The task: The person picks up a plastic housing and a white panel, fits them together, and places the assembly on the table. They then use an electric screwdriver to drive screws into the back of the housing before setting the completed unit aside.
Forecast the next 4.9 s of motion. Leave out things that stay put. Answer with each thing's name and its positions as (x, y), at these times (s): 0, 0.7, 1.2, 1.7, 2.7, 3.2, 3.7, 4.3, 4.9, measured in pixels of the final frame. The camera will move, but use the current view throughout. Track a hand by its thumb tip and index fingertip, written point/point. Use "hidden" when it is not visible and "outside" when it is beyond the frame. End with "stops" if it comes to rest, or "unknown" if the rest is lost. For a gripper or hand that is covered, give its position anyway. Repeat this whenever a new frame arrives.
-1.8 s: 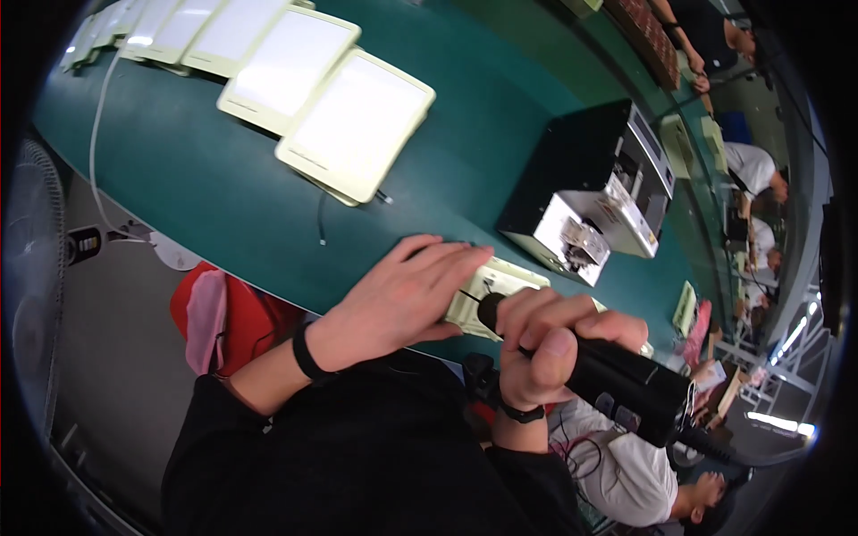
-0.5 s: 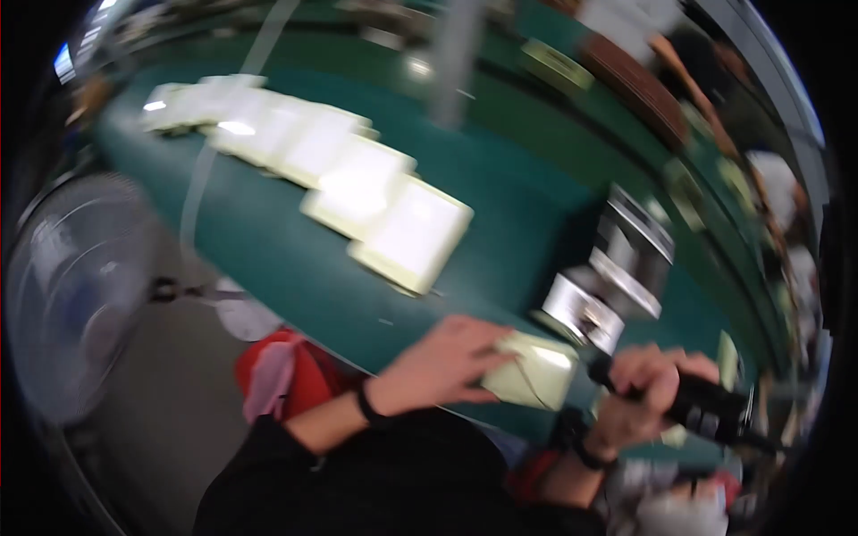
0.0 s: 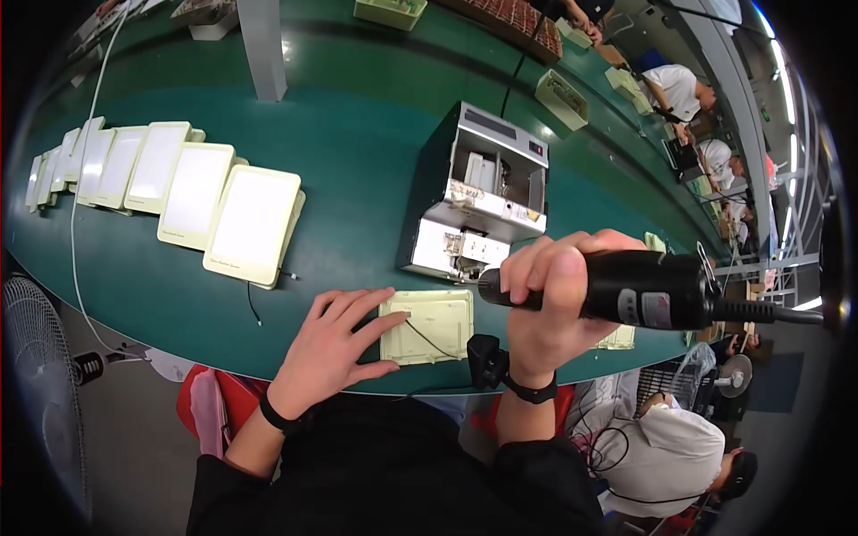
black electric screwdriver: (610, 287) (552, 415) (552, 404) (597, 282) (487, 427) (505, 419) (533, 396) (533, 388) (532, 381)
pale green plastic housing with wire: (426, 327) (424, 323) (423, 320) (422, 323) (414, 323) (408, 330) (342, 288) (315, 256) (242, 216)
white panel with pale green frame: (252, 224) (252, 224) (252, 224) (252, 224) (252, 224) (252, 224) (252, 224) (247, 215) (182, 189)
white panel with pale green frame: (196, 194) (196, 194) (196, 194) (196, 194) (196, 194) (196, 194) (196, 194) (196, 194) (134, 176)
left hand: (390, 365)/(401, 317) (384, 365)/(410, 316) (385, 363)/(411, 312) (391, 365)/(410, 308) (395, 368)/(407, 304) (383, 368)/(389, 304) (355, 325)/(326, 265) (350, 285)/(321, 239) (276, 245)/(248, 203)
right hand: (561, 247)/(590, 231) (511, 412)/(548, 386) (515, 393)/(547, 375) (595, 257)/(608, 239) (449, 423)/(489, 391) (465, 431)/(499, 392) (518, 405)/(530, 370) (514, 402)/(526, 367) (518, 393)/(530, 353)

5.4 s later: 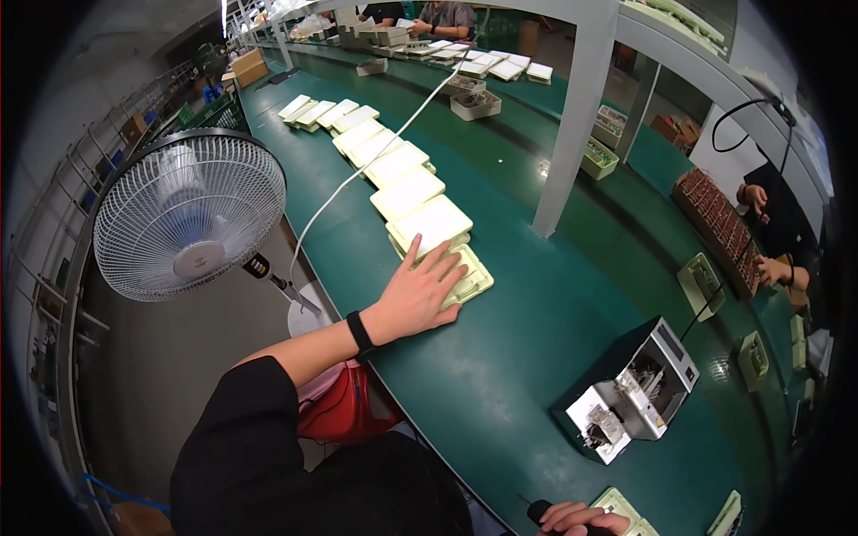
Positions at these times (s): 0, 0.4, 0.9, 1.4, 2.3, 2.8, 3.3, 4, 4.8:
black electric screwdriver: (570, 523) (574, 505) outside outside (656, 488) (627, 511) (609, 474) (605, 464) (669, 468)
pale green plastic housing with wire: (614, 507) (614, 507) (614, 507) (614, 507) (533, 473) (535, 468) stops
left hand: (459, 307)/(462, 268) (448, 315)/(457, 274) (505, 430)/(536, 390) outside/(589, 527) (481, 493)/(520, 485) (483, 494)/(523, 489) (477, 490)/(511, 481) (476, 489)/(506, 480) (481, 487)/(516, 488)
right hand: (573, 531)/(603, 518) (571, 501)/(596, 498) outside outside (653, 462)/(679, 458) (629, 490)/(656, 479) (587, 449)/(622, 444) (577, 432)/(605, 437) (666, 438)/(686, 437)

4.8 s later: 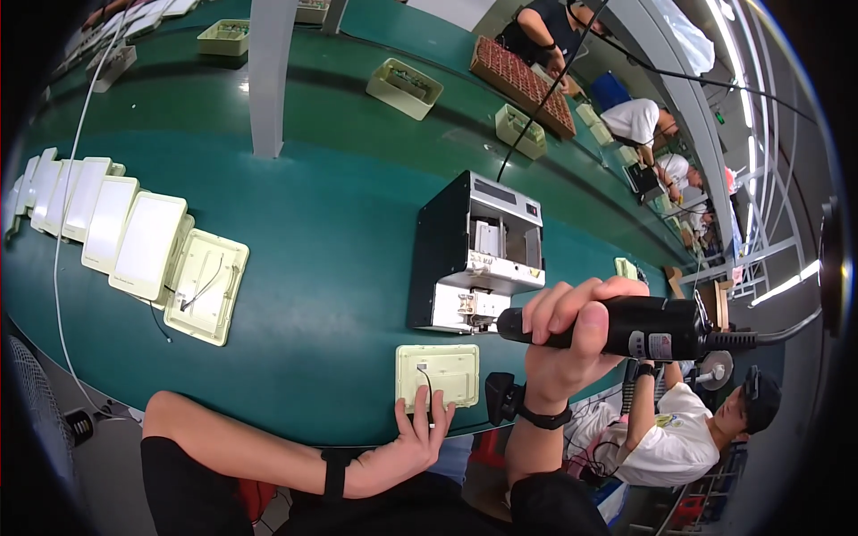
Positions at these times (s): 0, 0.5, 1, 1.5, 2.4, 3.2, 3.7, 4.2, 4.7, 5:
black electric screwdriver: (614, 327) (587, 347) (566, 335) (563, 347) (601, 352) (586, 378) (578, 383) (618, 359) (557, 389) (515, 390)
right hand: (592, 306)/(601, 286) (562, 326)/(576, 308) (541, 316)/(556, 307) (535, 324)/(549, 319) (583, 331)/(595, 313) (570, 361)/(579, 351) (557, 365)/(567, 361) (599, 329)/(616, 315) (543, 374)/(556, 345) (483, 383)/(507, 351)

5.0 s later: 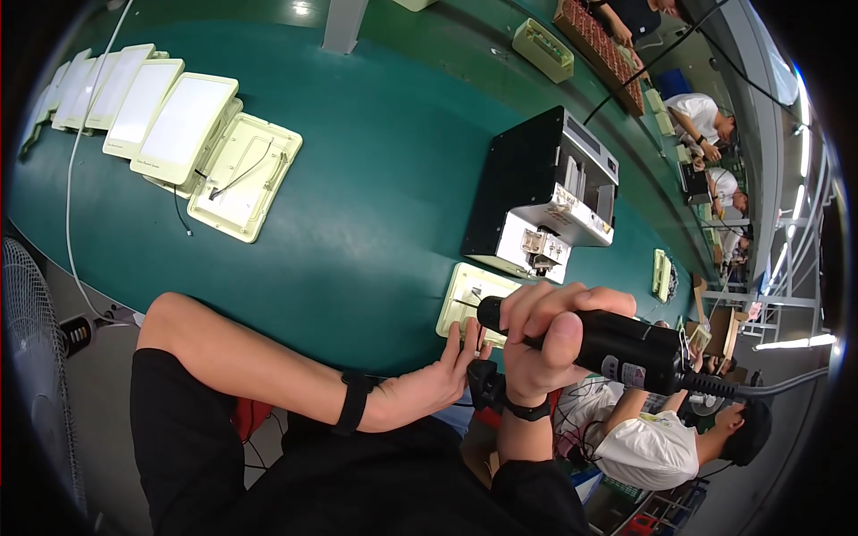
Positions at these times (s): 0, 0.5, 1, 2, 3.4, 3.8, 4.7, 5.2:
black electric screwdriver: (590, 340) (578, 328) (684, 329) (614, 410) (649, 355) (588, 412) (600, 425) (605, 396)
pale green plastic housing with wire: (477, 304) (469, 300) (475, 305) (490, 312) (480, 308) (480, 311) (451, 323) (260, 205)
left hand: (442, 377)/(468, 342) (438, 375)/(429, 357) (448, 363)/(473, 332) (432, 328)/(461, 310) (439, 310)/(460, 301) (440, 310)/(454, 301) (412, 361)/(444, 319) (205, 213)/(222, 229)
right hand: (563, 325)/(586, 296) (537, 301)/(562, 285) (674, 299)/(687, 285) (595, 393)/(608, 370) (653, 333)/(658, 319) (567, 396)/(584, 371) (588, 419)/(597, 393) (606, 388)/(605, 370)

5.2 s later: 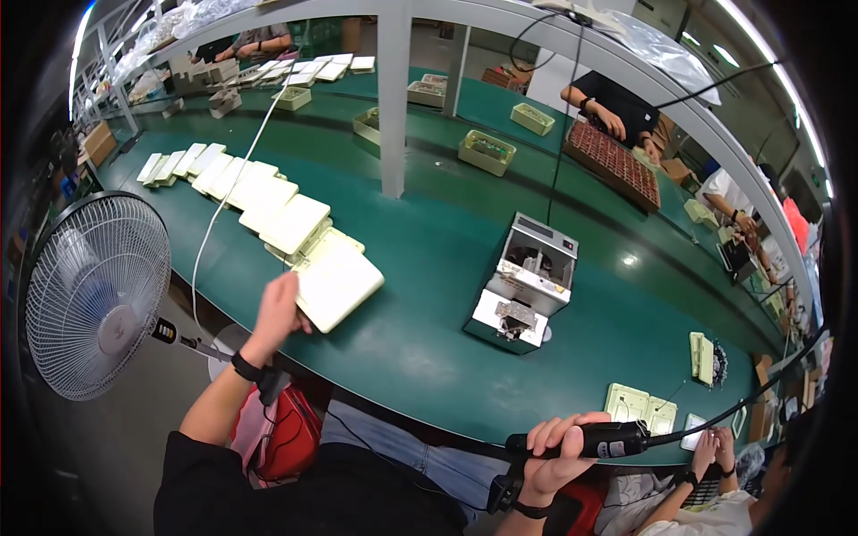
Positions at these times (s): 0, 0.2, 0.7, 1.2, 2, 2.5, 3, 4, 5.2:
black electric screwdriver: (583, 441) (588, 449) (603, 467) outside (619, 375) (580, 299) (529, 340) (574, 324) (573, 358)
pale green plastic housing with wire: (335, 285) (329, 258) (330, 253) (322, 259) stops
pale green plastic housing with wire: (626, 403) (626, 403) (626, 403) (626, 404) (482, 396) stops
left hand: (300, 276)/(308, 292) (291, 260)/(298, 269) (351, 301)/(350, 259) (595, 445)/(623, 418) (442, 425)/(471, 404) stops
right hand: (579, 427)/(584, 417) (581, 432)/(587, 419) (595, 458)/(602, 446) outside/(609, 523) (568, 357)/(598, 346) (563, 276)/(581, 272) (505, 326)/(531, 320) (570, 304)/(586, 296) (559, 339)/(580, 336)

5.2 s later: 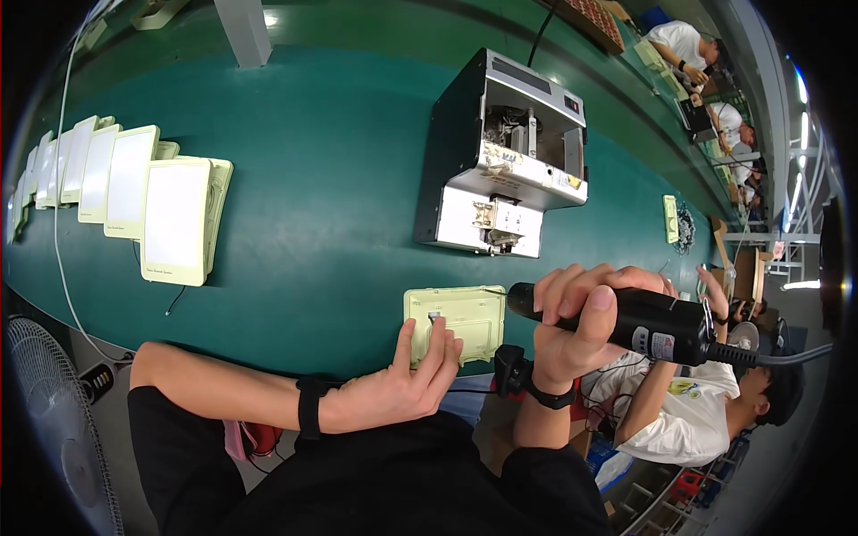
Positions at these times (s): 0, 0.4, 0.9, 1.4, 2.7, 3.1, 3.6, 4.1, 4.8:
black electric screwdriver: (617, 318) (620, 327) (602, 314) (603, 330) (633, 357) (625, 339) (616, 328) (610, 317) (638, 318)
pale green plastic housing with wire: (454, 324) (456, 326) (465, 321) (467, 319) (436, 288) (434, 291) (434, 292) (436, 289) (442, 288)
left hand: (430, 372)/(447, 338) (431, 372)/(447, 338) (443, 370)/(454, 334) (454, 363)/(455, 329) (418, 370)/(452, 336) (422, 367)/(440, 340) (424, 368)/(441, 344) (426, 365)/(441, 340) (436, 362)/(440, 337)
right hand: (599, 290)/(619, 274) (603, 298)/(620, 279) (594, 284)/(604, 273) (613, 321)/(630, 295) (611, 333)/(625, 313) (596, 305)/(612, 291) (580, 292)/(602, 287) (587, 283)/(604, 278) (637, 272)/(661, 245)

